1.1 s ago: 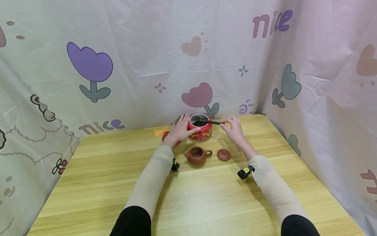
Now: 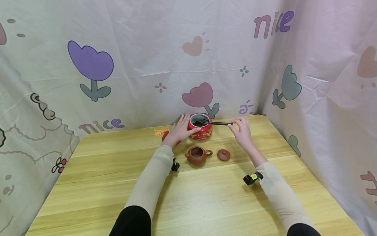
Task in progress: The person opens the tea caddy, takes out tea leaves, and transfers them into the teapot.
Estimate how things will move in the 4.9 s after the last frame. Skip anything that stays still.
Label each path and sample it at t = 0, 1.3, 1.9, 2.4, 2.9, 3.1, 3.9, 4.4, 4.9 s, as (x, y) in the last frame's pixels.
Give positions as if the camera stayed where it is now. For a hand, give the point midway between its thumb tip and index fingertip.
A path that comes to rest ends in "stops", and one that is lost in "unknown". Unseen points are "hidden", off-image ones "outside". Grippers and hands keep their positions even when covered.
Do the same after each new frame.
black tea scoop: (217, 123) (217, 140) (213, 146) (211, 146) (211, 146) (211, 146) (218, 133) (217, 124) (212, 121)
right hand: (226, 124) (227, 141) (223, 146) (220, 145) (219, 145) (220, 145) (228, 135) (226, 127) (218, 123)

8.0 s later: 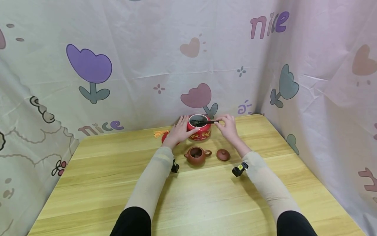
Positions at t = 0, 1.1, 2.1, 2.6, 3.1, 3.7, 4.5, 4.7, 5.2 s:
black tea scoop: (208, 122) (210, 121) (215, 124) (215, 132) (213, 140) (213, 147) (210, 148) stops
right hand: (212, 122) (217, 121) (225, 125) (225, 133) (223, 141) (222, 147) (217, 150) stops

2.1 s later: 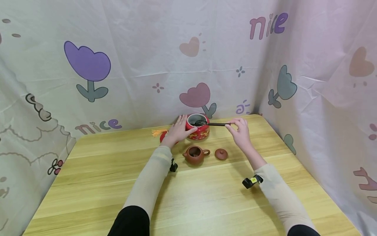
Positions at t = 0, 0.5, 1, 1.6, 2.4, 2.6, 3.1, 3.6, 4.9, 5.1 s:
black tea scoop: (214, 124) (214, 131) (212, 140) (212, 146) (209, 148) (209, 148) (208, 148) (210, 148) (218, 142) (221, 139)
right hand: (224, 125) (223, 133) (222, 141) (221, 147) (216, 149) (216, 149) (215, 149) (217, 149) (226, 144) (229, 143)

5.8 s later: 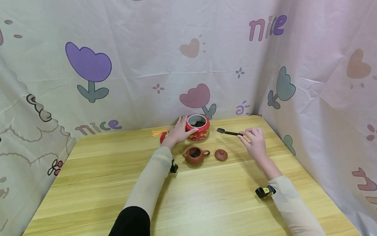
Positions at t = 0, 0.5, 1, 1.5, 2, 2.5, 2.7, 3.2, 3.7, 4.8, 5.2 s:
right hand: (237, 136) (239, 134) (238, 132) (238, 132) (240, 135) (241, 140) (241, 141) (240, 142) (240, 140) (236, 132) (233, 135)

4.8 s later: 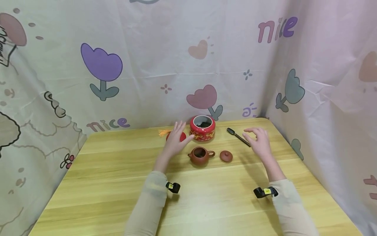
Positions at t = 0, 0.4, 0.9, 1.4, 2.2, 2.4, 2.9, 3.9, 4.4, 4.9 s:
brown clay teapot lid: (226, 156) (226, 156) (226, 156) (226, 156) (225, 156) (225, 156) (226, 154) (214, 147) (204, 147) (199, 149)
left hand: (186, 129) (184, 135) (185, 145) (190, 150) (193, 154) stops
right hand: (242, 133) (239, 137) (234, 143) (226, 149) (223, 155) (224, 155) (224, 153) (212, 145) (201, 145) (196, 147)

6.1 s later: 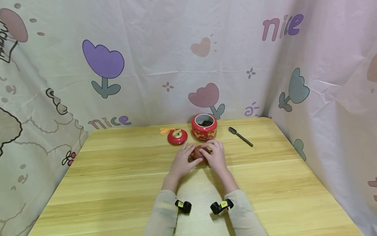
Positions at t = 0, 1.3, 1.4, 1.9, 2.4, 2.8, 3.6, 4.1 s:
left hand: (195, 153) (189, 146) (188, 144) (179, 136) (175, 133) stops
right hand: (197, 149) (206, 141) (207, 140) (213, 133) (214, 127) (209, 125) unknown

